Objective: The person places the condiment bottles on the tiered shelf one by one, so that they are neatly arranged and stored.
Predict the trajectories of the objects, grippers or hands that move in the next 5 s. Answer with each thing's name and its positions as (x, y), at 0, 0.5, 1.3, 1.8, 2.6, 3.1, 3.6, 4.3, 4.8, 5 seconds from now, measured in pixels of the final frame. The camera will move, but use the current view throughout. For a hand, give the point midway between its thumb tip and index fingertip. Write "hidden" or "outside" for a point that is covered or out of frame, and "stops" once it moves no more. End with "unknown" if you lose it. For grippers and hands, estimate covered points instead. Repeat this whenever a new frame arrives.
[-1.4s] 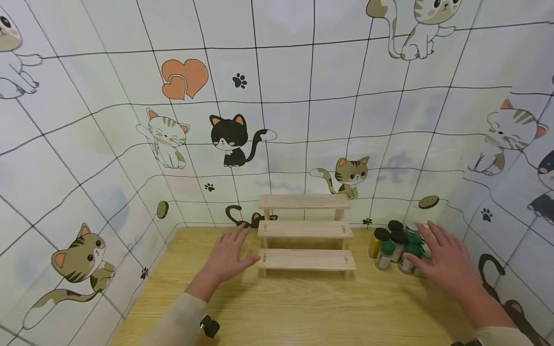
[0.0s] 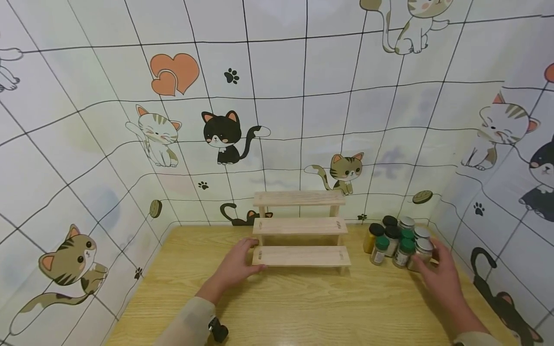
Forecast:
silver-lidded jar of beige powder: (420, 255) (420, 256) (422, 255) (426, 242) (381, 214) (345, 193) (311, 181) (282, 184) (271, 185) (271, 186)
right hand: (426, 247) (424, 249) (426, 249) (427, 235) (382, 204) (347, 184) (311, 172) (282, 175) (272, 177) (271, 177)

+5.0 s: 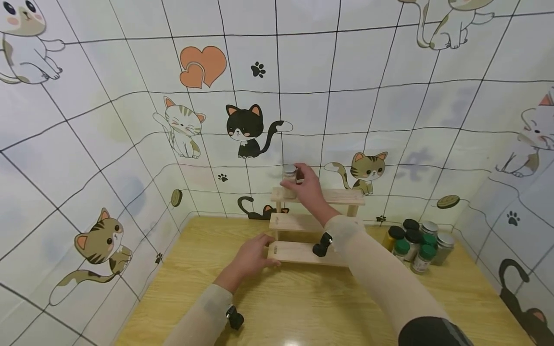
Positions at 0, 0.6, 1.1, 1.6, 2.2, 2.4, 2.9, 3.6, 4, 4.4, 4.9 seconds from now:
small green-capped spice bottle: (400, 250) (400, 250) (400, 250) (400, 250) (400, 250) (400, 250) (400, 250) (402, 258) (398, 261) (394, 253) (392, 229)
right hand: (290, 173) (298, 177) (324, 192) (358, 209) (395, 225) (403, 234) (407, 245) (400, 250) (395, 251) (392, 243) (391, 219)

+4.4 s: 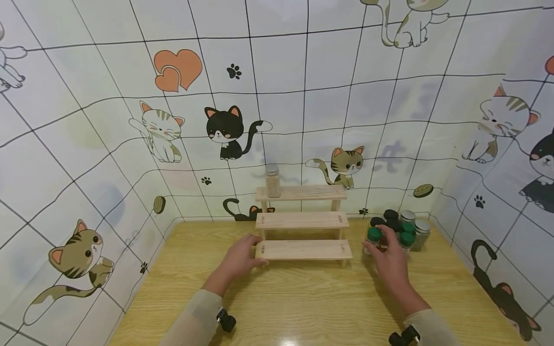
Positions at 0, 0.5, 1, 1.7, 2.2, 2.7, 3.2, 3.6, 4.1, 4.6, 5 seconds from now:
small green-capped spice bottle: (372, 240) (369, 218) (357, 199) (323, 181) (306, 177) stops
right hand: (374, 233) (371, 210) (358, 191) (324, 173) (306, 170) (302, 172) (302, 173) (303, 177) (325, 187) (362, 195) (387, 200)

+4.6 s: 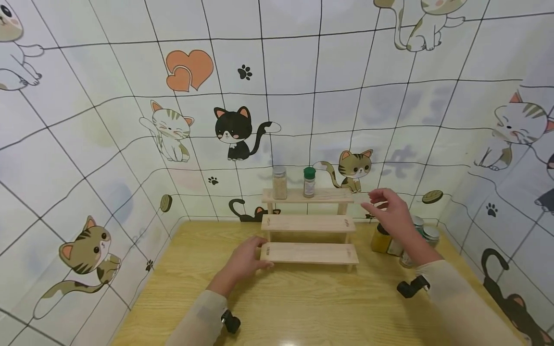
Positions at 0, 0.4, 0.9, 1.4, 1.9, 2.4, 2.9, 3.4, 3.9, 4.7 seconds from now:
silver-lidded jar of green herbs: (429, 237) (429, 237) (429, 237) (429, 237) (429, 237) (429, 241) (432, 246) (441, 234) (432, 220) (392, 201)
right hand: (369, 199) (395, 206) (429, 211) (442, 220) (439, 229) (432, 231) (435, 234) (446, 222) (437, 206) (397, 190)

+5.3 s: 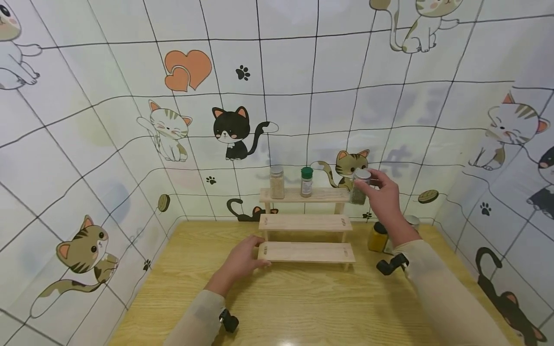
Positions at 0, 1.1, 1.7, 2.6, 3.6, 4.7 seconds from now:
silver-lidded jar of green herbs: (359, 186) (332, 183) stops
small green-capped spice bottle: (407, 251) (407, 251) (407, 251) (407, 251) (406, 251) (395, 245)
right hand: (365, 175) (336, 170) (335, 171) (378, 194) (411, 241) (400, 240)

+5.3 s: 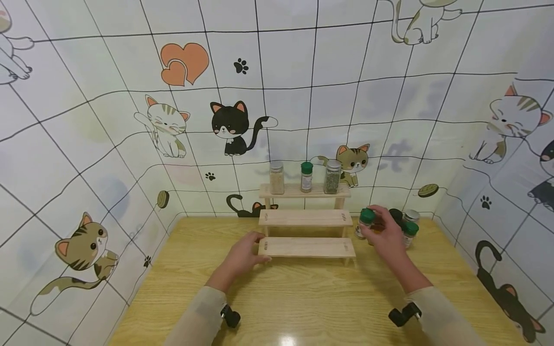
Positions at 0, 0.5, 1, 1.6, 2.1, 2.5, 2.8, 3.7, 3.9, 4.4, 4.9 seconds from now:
small green-capped spice bottle: (365, 223) (335, 212) (311, 206) (288, 202) (276, 205) stops
right hand: (367, 217) (337, 206) (313, 199) (289, 195) (277, 197) (276, 200) (277, 200) (315, 221) (334, 226) (372, 221) (384, 218)

